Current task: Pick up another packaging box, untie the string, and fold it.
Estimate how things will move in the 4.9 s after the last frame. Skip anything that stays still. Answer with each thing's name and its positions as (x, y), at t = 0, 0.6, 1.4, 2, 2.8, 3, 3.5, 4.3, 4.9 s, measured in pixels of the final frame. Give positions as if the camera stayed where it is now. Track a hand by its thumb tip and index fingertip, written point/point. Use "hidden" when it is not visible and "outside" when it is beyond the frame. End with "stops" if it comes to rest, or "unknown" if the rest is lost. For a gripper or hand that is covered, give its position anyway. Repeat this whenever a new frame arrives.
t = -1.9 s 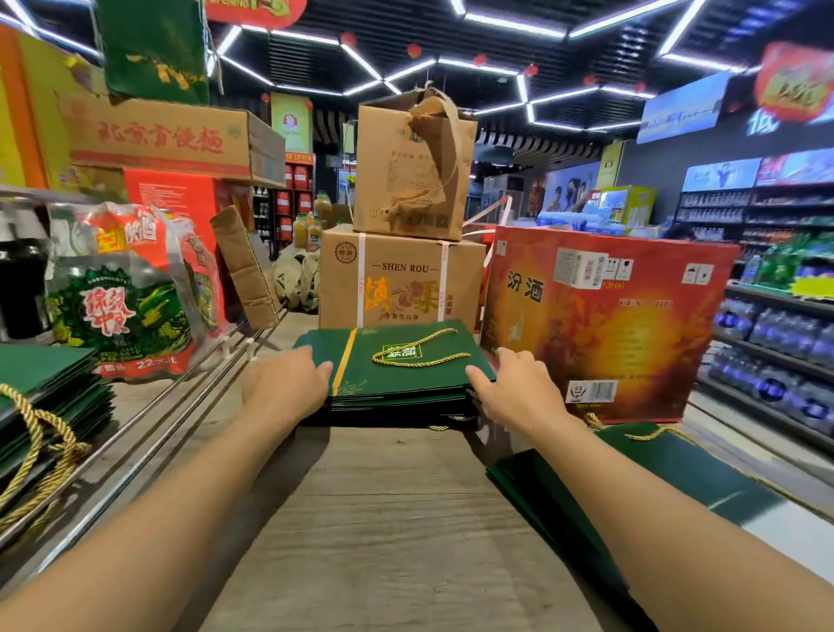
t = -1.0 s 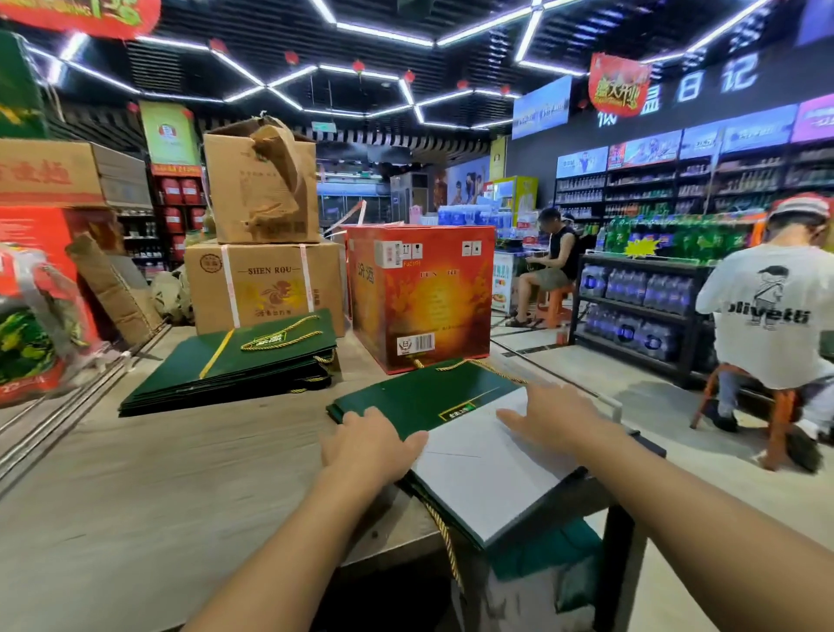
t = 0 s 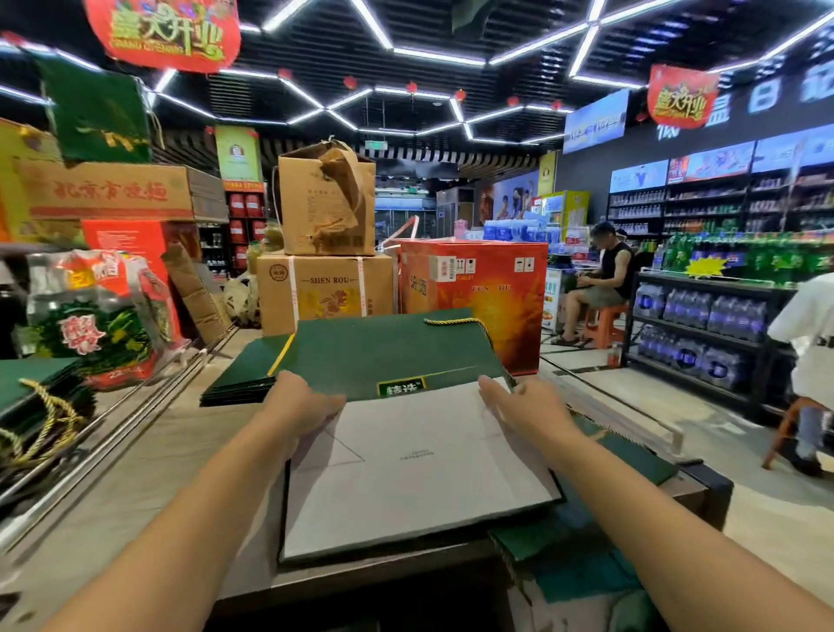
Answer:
green paper gift bag with gold rope handles: (407, 417) (286, 443) (232, 476) (252, 481) (251, 491) stops
left hand: (343, 399)/(313, 399) (343, 482)/(314, 406) (191, 552)/(238, 515) (345, 426)/(350, 414) (304, 407)/(308, 416) (303, 419)/(305, 424) (301, 410)/(305, 413) (304, 402)/(309, 398) (296, 413)/(297, 414)
right hand: (480, 373)/(501, 407) (355, 417)/(363, 420) (395, 417)/(383, 426) (358, 394)/(346, 407) (325, 371)/(324, 376) (331, 374)/(332, 379) (329, 376)/(328, 381) (309, 402)/(307, 397) (341, 404)/(352, 414)

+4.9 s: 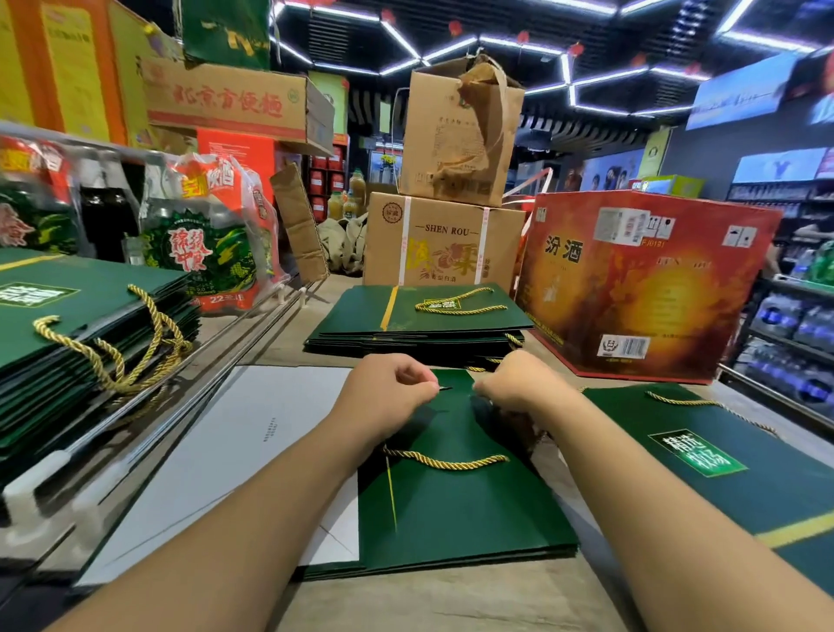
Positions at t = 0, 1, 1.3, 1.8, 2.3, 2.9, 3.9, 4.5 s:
green paper gift bag with gold rope handles: (365, 469) (406, 470) (413, 473) (405, 461) (400, 462) (401, 448) (402, 419) (429, 282)
left hand: (436, 385)/(438, 386) (468, 342)/(468, 343) (476, 345)/(479, 346) (478, 340)/(483, 338) (457, 335)/(461, 344) (447, 345)/(440, 358) (320, 365)/(268, 368) (240, 243)/(232, 232)
right hand: (480, 381)/(495, 397) (489, 368)/(489, 374) (482, 363)/(479, 368) (483, 353)/(480, 347) (486, 349)/(476, 352) (500, 364)/(517, 390) (535, 359)/(530, 369) (628, 269)/(622, 264)

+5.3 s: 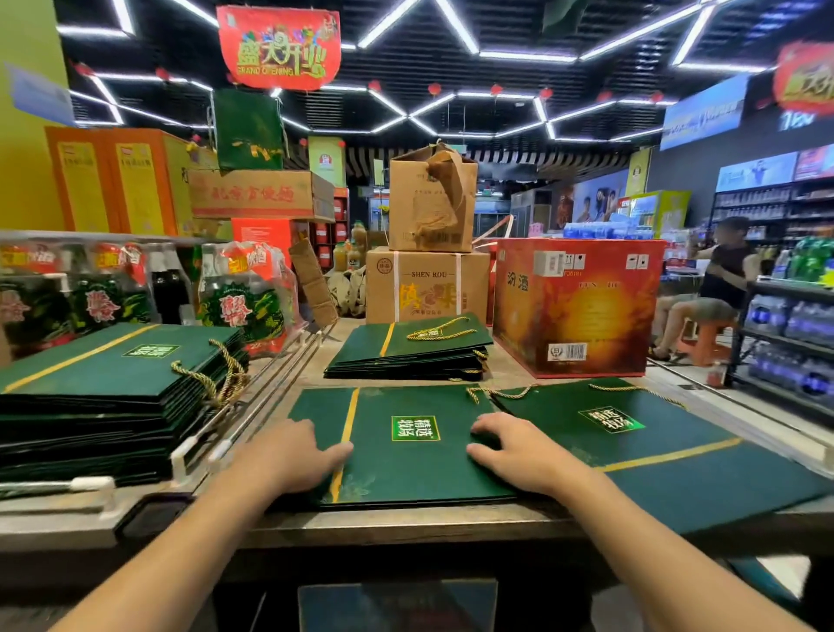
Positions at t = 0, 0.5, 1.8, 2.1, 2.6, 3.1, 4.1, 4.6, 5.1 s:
left hand: (354, 438)/(309, 438) (399, 396)/(382, 396) (447, 385)/(447, 382) (462, 389)/(464, 383) (460, 379)/(447, 356) (426, 359)/(427, 359) (471, 377)/(473, 378) (471, 398)/(471, 399) (484, 419)/(482, 417)
right hand: (465, 445)/(468, 428) (471, 384)/(477, 404) (469, 400)/(468, 399) (462, 386)/(464, 385) (467, 380)/(462, 386) (473, 369)/(469, 373) (464, 384)/(468, 383) (494, 407)/(516, 432) (489, 423)/(496, 433)

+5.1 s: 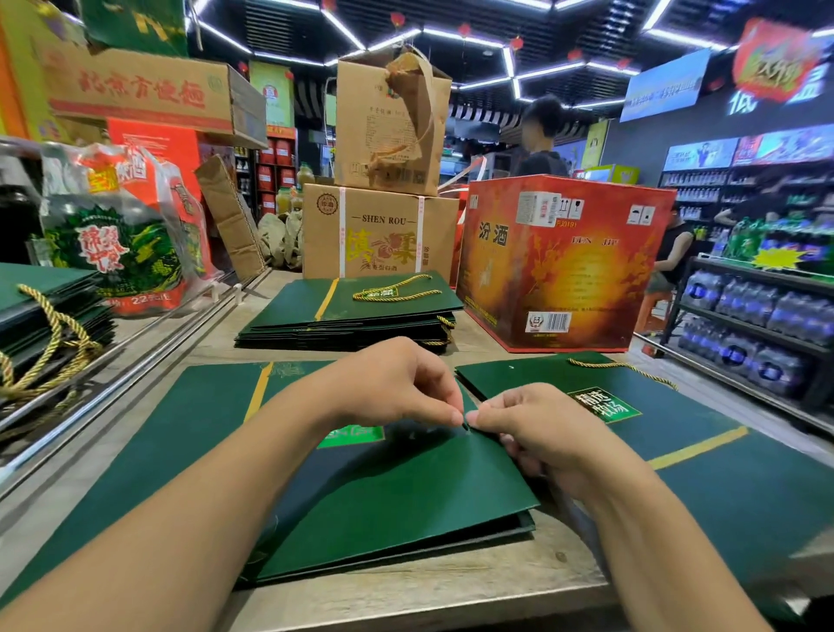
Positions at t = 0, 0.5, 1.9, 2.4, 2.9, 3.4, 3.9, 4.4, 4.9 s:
green paper gift bag with gold rope handles: (326, 463) (342, 469) (327, 465) (336, 461) (335, 460) (313, 454) (303, 455) (318, 471) (344, 300)
left hand: (459, 419)/(456, 416) (471, 425)/(471, 423) (457, 395)/(455, 404) (396, 383)/(372, 392) (351, 383)/(344, 376) (302, 445)/(262, 409) (267, 445)/(211, 414) (235, 511)/(140, 506) (218, 353)/(196, 318)
right hand: (463, 421)/(474, 436) (465, 415)/(476, 423) (467, 386)/(447, 413) (449, 380)/(459, 401) (453, 377)/(476, 413) (364, 469)/(386, 413) (384, 445)/(419, 393) (440, 486)/(504, 491) (458, 349)/(500, 319)

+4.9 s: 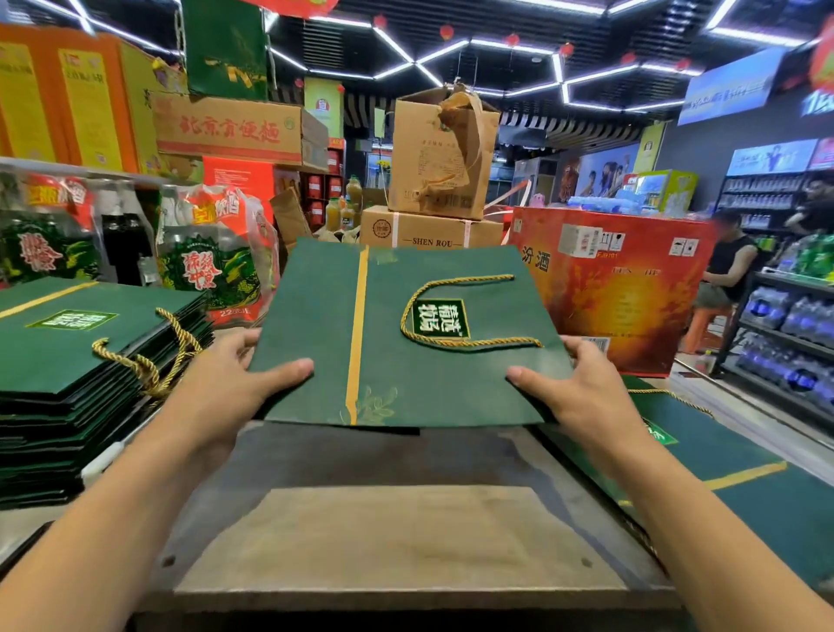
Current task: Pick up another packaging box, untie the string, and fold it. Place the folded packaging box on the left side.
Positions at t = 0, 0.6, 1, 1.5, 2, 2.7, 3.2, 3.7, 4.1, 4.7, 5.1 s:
green paper gift bag with gold rope handles: (407, 332) (415, 280) (411, 313) stops
green paper gift bag with gold rope handles: (697, 466) (697, 466) (697, 466) (697, 466) (623, 471) (455, 464) (371, 446) (360, 437) (350, 437) (348, 445) (330, 463)
left hand: (309, 372)/(290, 342) (357, 300)/(337, 289) (360, 320)/(332, 321) (427, 323)/(391, 318) (593, 433)/(527, 422) (464, 421)/(426, 404) (548, 551)/(510, 463) (385, 584)/(440, 532) (417, 532)/(392, 463) (482, 417)/(488, 407) (468, 404)/(464, 409)
right hand: (500, 376)/(539, 350) (469, 303)/(499, 294) (462, 316)/(492, 318) (526, 330)/(553, 332) (698, 432)/(742, 474) (595, 462)/(646, 496) (519, 463)/(538, 497) (499, 459)/(520, 460) (508, 484)/(514, 486) (480, 406)/(489, 395) (466, 404)/(467, 403)

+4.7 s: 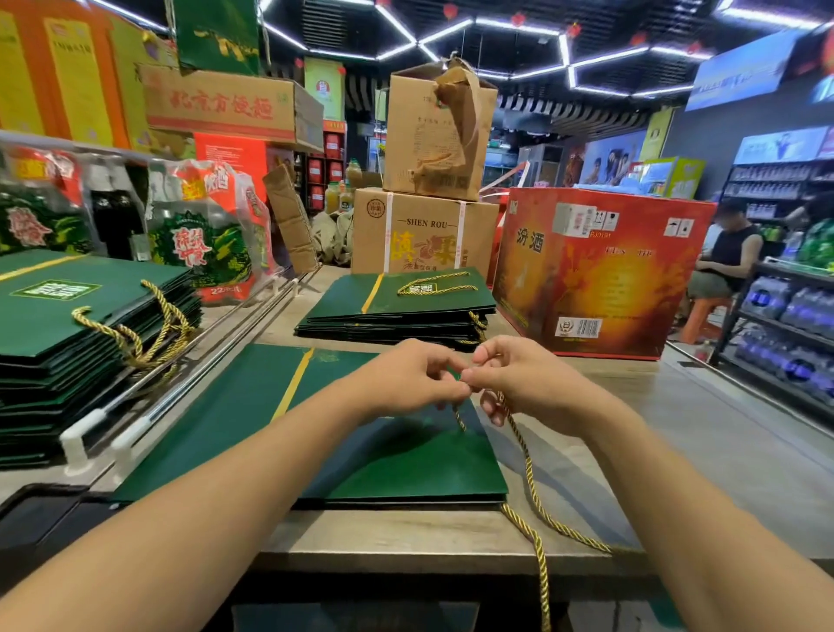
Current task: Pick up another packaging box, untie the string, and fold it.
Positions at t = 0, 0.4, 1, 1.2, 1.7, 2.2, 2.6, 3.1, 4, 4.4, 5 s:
green paper gift bag with gold rope handles: (339, 424) (326, 432) (324, 437) (322, 436) (322, 435) (322, 434) (324, 438) (323, 437) (328, 433) stops
left hand: (465, 391)/(472, 382) (453, 379)/(449, 384) (412, 358)/(416, 371) (440, 372)/(432, 348) (440, 365)/(426, 354) (425, 368)/(427, 376) (412, 374)/(414, 381) (417, 375)/(420, 382) (441, 342)/(442, 345) (440, 334)/(438, 337) (443, 336)/(445, 339)
right hand: (464, 380)/(473, 370) (451, 378)/(452, 378) (466, 371)/(466, 374) (459, 372)/(459, 377) (458, 368)/(454, 372) (468, 357)/(465, 376) (446, 371)/(463, 383) (450, 364)/(459, 375) (452, 352)/(451, 363) (467, 354)/(438, 350) (442, 347)/(432, 341)

